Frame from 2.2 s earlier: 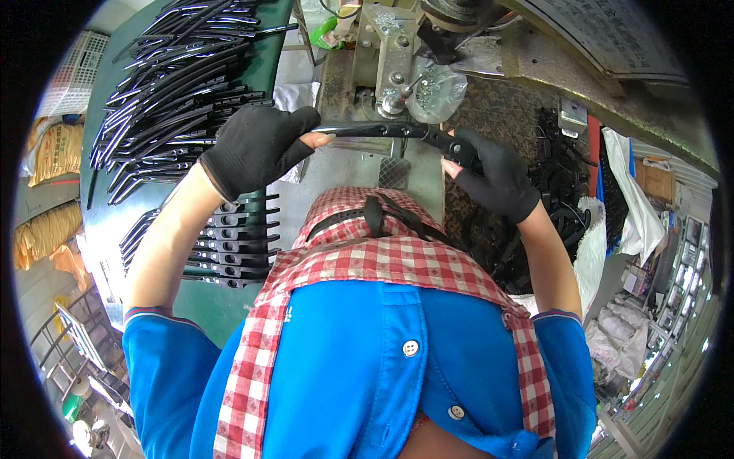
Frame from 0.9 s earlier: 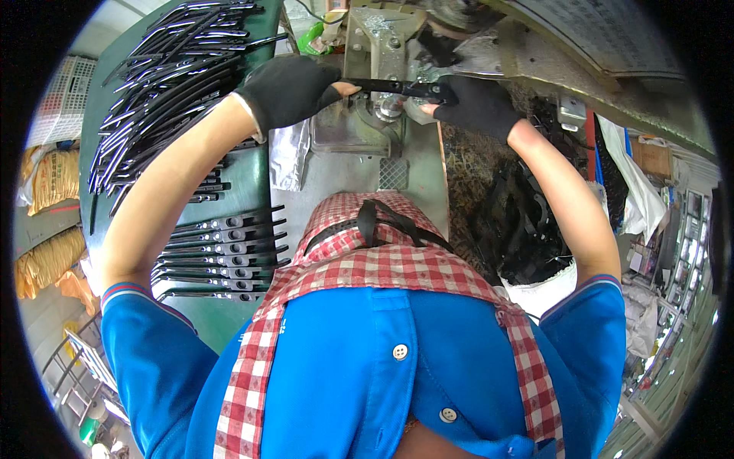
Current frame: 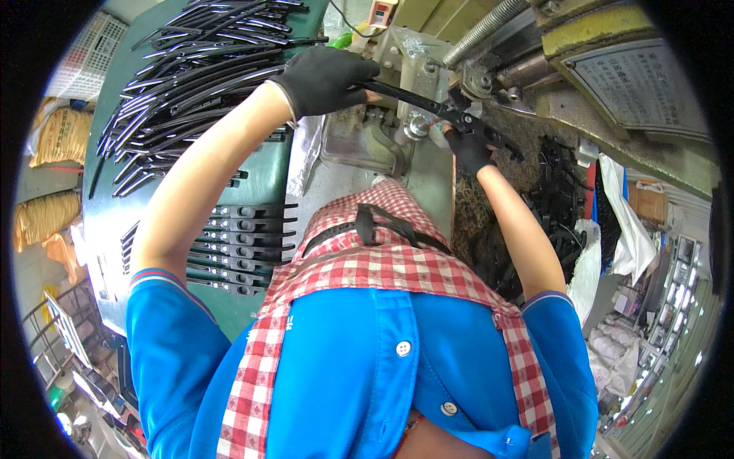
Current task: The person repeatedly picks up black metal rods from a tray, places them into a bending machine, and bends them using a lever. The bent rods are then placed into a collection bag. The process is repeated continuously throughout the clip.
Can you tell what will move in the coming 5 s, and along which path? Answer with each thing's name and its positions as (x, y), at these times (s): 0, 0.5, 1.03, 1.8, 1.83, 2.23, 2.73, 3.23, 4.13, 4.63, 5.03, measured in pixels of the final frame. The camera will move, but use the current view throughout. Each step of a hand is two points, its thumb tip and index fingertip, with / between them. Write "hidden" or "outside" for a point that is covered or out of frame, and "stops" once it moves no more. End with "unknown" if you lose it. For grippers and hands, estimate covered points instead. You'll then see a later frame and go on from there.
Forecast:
black wiper arm with hinged head: (376, 87) (317, 142) (209, 217) hidden hidden hidden hidden hidden hidden hidden hidden
black curved metal wiper rod: hidden hidden (179, 192) (182, 155) (184, 153) (287, 122) (310, 131) (348, 95) (335, 69) stops
black wiper arm head: hidden hidden hidden (510, 207) (507, 210) (484, 170) (458, 178) (474, 132) (470, 117) (483, 134) (483, 133)
left hand: (371, 98)/(371, 74) (323, 155)/(331, 140) (208, 209)/(202, 204) (180, 165)/(186, 155) (185, 159)/(192, 148) (315, 135)/(307, 119) (347, 150)/(321, 135) (379, 114)/(359, 99) (390, 90)/(373, 74) (369, 92)/(370, 75) (380, 99)/(379, 71)
right hand: (445, 130)/(446, 123) (442, 118)/(448, 115) (477, 98)/(469, 100) (501, 194)/(509, 200) (500, 204)/(510, 213) (502, 177)/(492, 170) (466, 174)/(470, 181) (485, 131)/(490, 129) (468, 110)/(468, 133) (463, 169)/(461, 165) (434, 157)/(434, 154)

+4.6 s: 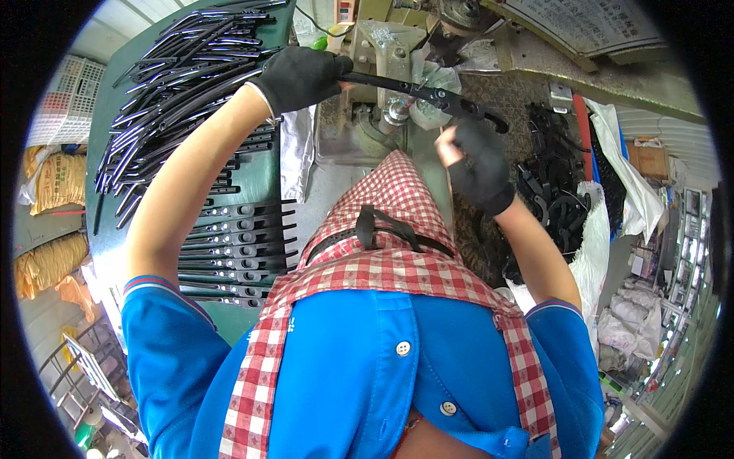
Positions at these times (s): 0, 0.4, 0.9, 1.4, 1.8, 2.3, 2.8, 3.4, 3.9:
black curved metal wiper rod: (310, 75) (306, 74) (212, 170) (188, 292) (196, 285) (191, 283) (191, 283) hidden hidden
black wiper arm head: (461, 107) (460, 106) (359, 128) (257, 296) (265, 288) (255, 290) (255, 290) hidden hidden
black curved metal wiper rod: hidden hidden hidden hidden hidden hidden (173, 200) (171, 193) (232, 166)
left hand: (343, 88)/(342, 70) (354, 92)/(349, 65) (251, 159)/(261, 138) (196, 294)/(200, 287) (190, 274)/(182, 286) (200, 213)/(191, 211) (179, 213)/(177, 196) (165, 208)/(165, 190) (259, 156)/(256, 139)
right hand: (446, 144)/(444, 141) (420, 140)/(419, 137) (432, 103)/(432, 97) (426, 100)/(432, 96) (423, 99)/(432, 95) (421, 101)/(429, 98) (439, 83)/(436, 82) (470, 119)/(475, 117) (543, 162)/(555, 153)

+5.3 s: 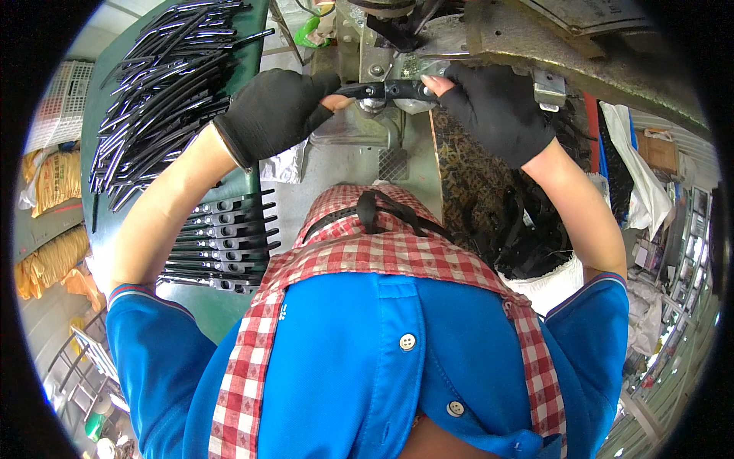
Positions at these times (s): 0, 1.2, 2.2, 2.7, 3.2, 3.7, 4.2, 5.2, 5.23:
black curved metal wiper rod: (281, 101) (279, 67) (189, 195) (183, 265) hidden hidden hidden hidden hidden
black wiper arm head: (436, 91) (442, 87) (305, 151) (254, 270) hidden hidden hidden hidden hidden
black curved metal wiper rod: hidden hidden hidden hidden hidden (168, 195) (178, 161) (273, 141) (274, 140)
black wiper arm head: hidden hidden hidden hidden hidden hidden (523, 175) (469, 102) (464, 102)
left hand: (340, 103)/(327, 93) (331, 82)/(330, 58) (218, 188)/(221, 176) (190, 264)/(188, 257) (176, 200)/(172, 186) (176, 205)/(173, 189) (186, 164)/(184, 145) (308, 138)/(302, 145) (308, 138)/(301, 144)
right hand: (428, 87)/(441, 86) (405, 146)/(407, 139) (408, 80)/(417, 76) (415, 78)/(423, 74) (421, 57)/(417, 52) (390, 66)/(398, 67) (521, 182)/(527, 176) (510, 100)/(486, 92) (505, 100)/(482, 93)

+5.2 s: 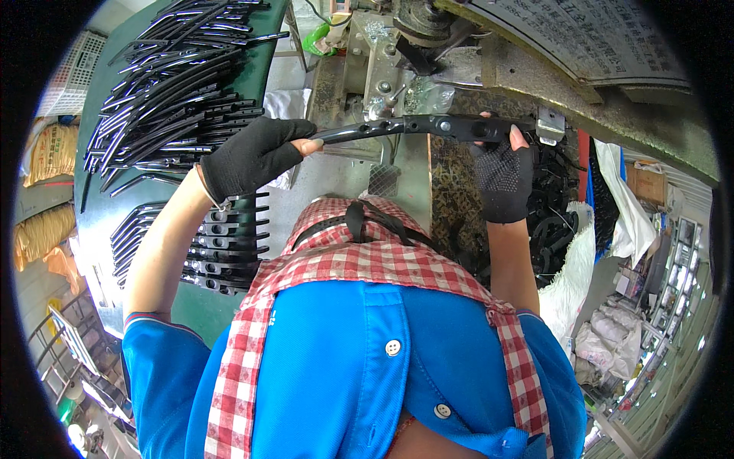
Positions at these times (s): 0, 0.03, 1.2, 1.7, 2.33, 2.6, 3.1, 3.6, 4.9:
black curved metal wiper rod: (281, 143) (281, 143) (279, 128) (288, 76) (289, 68) (280, 69) (273, 72) (212, 143) hidden
black wiper arm head: (470, 127) (465, 127) (432, 136) (452, 99) (442, 98) (440, 104) (448, 114) (386, 112) hidden
left hand: (316, 145)/(307, 151) (316, 145)/(307, 150) (223, 138)/(212, 151) (232, 86)/(222, 89) (248, 75)/(240, 71) (298, 82)/(309, 61) (300, 84)/(307, 67) (267, 135)/(285, 112) (168, 191)/(170, 174)
right hand: (509, 129)/(487, 119) (504, 128)/(483, 120) (423, 158)/(443, 129) (432, 116)/(450, 94) (438, 121)/(452, 112) (435, 118)/(449, 98) (407, 160)/(406, 150) (411, 97)/(416, 93) (434, 152)/(439, 149)

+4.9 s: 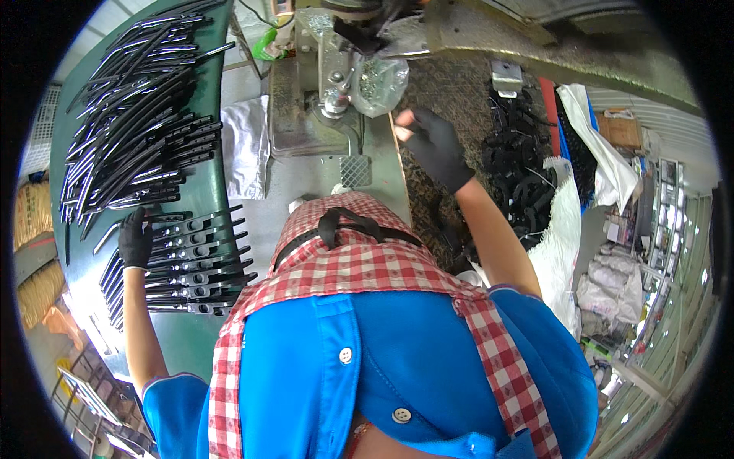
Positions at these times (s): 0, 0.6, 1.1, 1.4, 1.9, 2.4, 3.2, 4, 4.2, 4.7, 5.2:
black curved metal wiper rod: (138, 220) (144, 183) (224, 164) (219, 167) (225, 140) (243, 87) (243, 89) (220, 116) (159, 219) (145, 244) hidden
black wiper arm head: hidden (469, 163) (429, 112) (405, 124) (401, 111) (403, 73) (406, 90) (410, 71) (265, 184) (207, 231) hidden
left hand: (145, 225)/(143, 208) (159, 185)/(161, 165) (278, 159)/(279, 127) (269, 166)/(266, 144) (279, 139)/(265, 129) (292, 85)/(279, 77) (291, 94)/(284, 70) (306, 99)/(321, 79) (198, 211)/(203, 194) (148, 242)/(143, 235) (135, 184)/(130, 164)
right hand: (397, 132)/(402, 129) (456, 175)/(461, 172) (455, 108)/(436, 103) (422, 104)/(402, 116) (403, 94)/(402, 119) (418, 59)/(415, 94) (378, 113)/(378, 117) (374, 88)/(376, 82) (379, 86)/(380, 83) (380, 69)/(377, 69) (373, 82)/(374, 76)

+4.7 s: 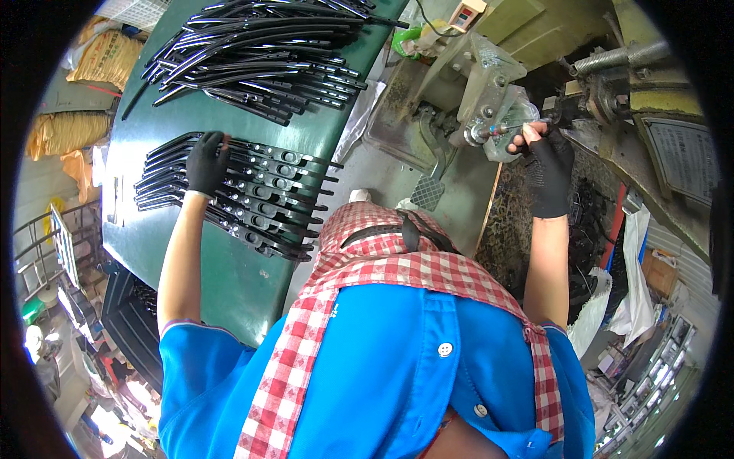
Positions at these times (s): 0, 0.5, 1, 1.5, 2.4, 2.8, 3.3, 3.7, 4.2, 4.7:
black curved metal wiper rod: hidden hidden (255, 74) (385, 116) (410, 118) (426, 80) (432, 74) (423, 70) (425, 50) (423, 72)
black wiper arm head: hidden hidden (532, 273) (563, 224) (542, 172) (546, 143) (543, 143) (541, 139) (535, 144) (543, 139)
left hand: (226, 146)/(225, 137) (243, 87)/(249, 67) (245, 85)/(258, 70) (417, 141)/(403, 123) (462, 150)/(427, 131) (472, 112)/(448, 90) (480, 103)/(447, 87) (475, 102)/(445, 85) (485, 104)/(453, 82) (475, 103)/(449, 82)
right hand: (531, 130)/(529, 128) (523, 137)/(523, 132) (528, 263)/(537, 264) (597, 230)/(592, 229) (586, 163)/(575, 186) (560, 137)/(559, 136) (555, 133)/(551, 147) (552, 125)/(546, 132) (547, 129)/(539, 138) (552, 126)/(543, 135)

